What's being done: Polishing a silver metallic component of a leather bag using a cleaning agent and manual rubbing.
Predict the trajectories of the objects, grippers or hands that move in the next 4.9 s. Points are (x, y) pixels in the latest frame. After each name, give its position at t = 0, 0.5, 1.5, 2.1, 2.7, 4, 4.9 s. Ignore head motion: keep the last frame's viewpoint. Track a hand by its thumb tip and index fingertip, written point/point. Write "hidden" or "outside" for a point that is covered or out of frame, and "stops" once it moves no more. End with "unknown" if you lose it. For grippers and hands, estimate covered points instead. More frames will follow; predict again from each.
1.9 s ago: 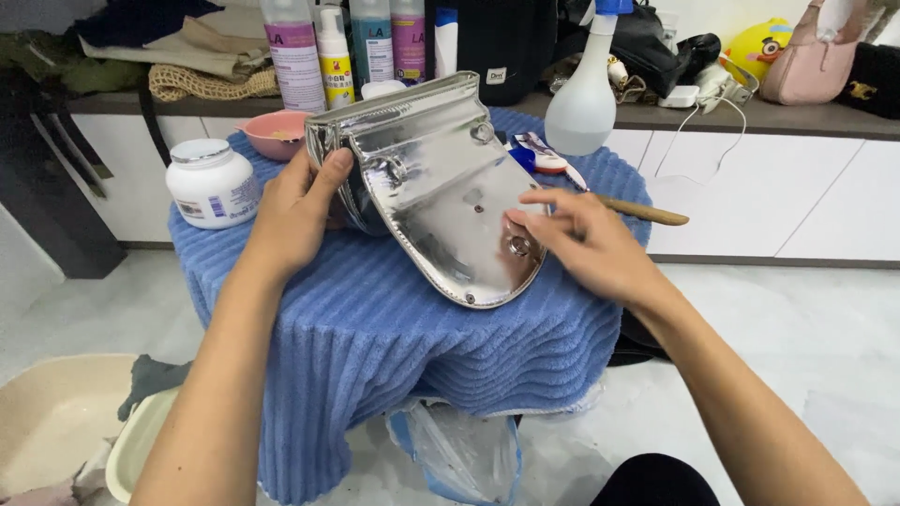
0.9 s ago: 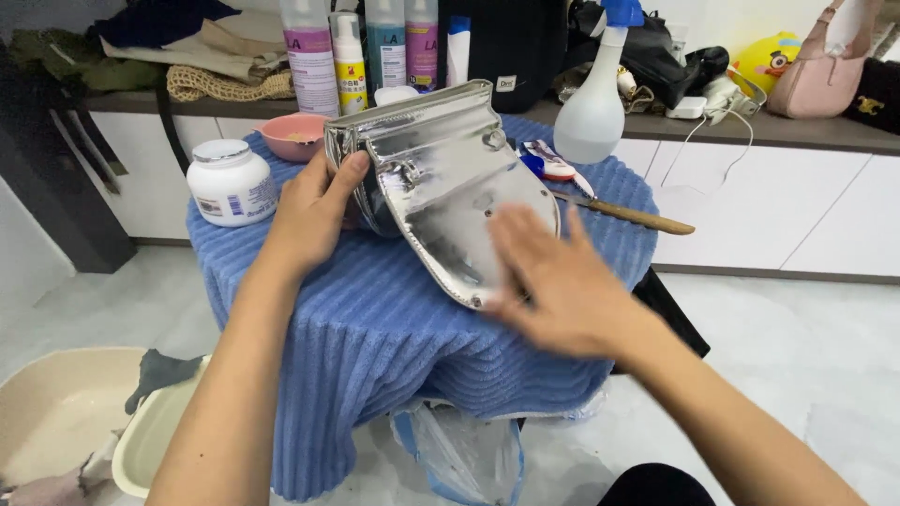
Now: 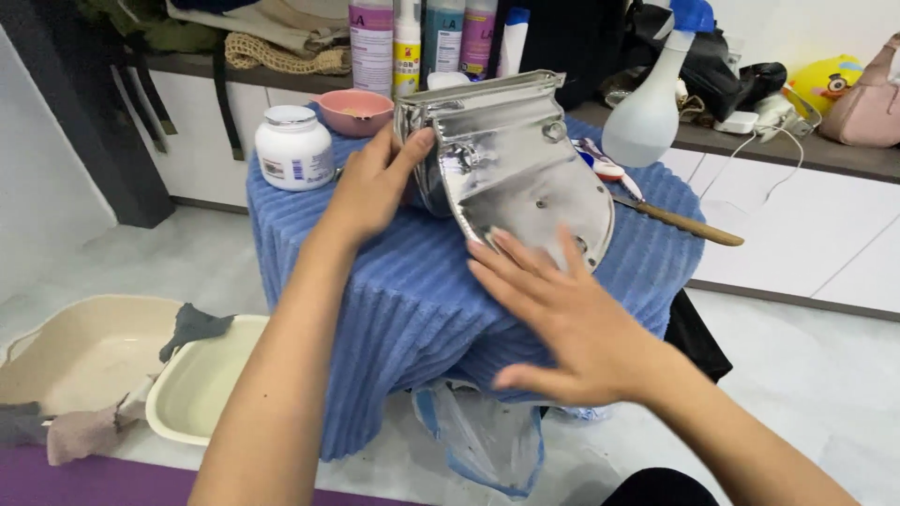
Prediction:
left hand: (425, 132)/(427, 144) (425, 133)/(429, 132) (423, 132)/(429, 126) (423, 133)/(429, 125) (418, 132)/(431, 130) (422, 135)/(429, 128) (439, 136)/(429, 151)
right hand: (493, 384)/(468, 267) (506, 368)/(479, 258) (437, 303)/(467, 189) (457, 302)/(445, 211) (418, 271)/(420, 170) (443, 296)/(466, 193) (531, 148)/(532, 157)

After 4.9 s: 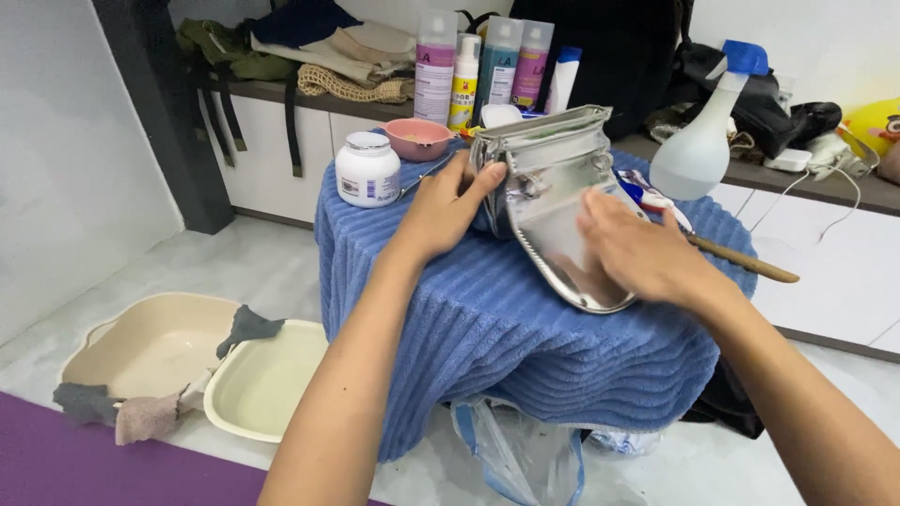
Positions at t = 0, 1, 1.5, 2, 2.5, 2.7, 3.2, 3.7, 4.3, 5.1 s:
right hand: (589, 179)/(585, 187) (593, 226)/(605, 194) (622, 231)/(630, 193) (602, 264)/(565, 213) (605, 224)/(584, 189) (624, 192)/(633, 156) (616, 182)/(611, 172) (547, 232)/(522, 186) (569, 240)/(531, 196) (518, 264)/(506, 169)

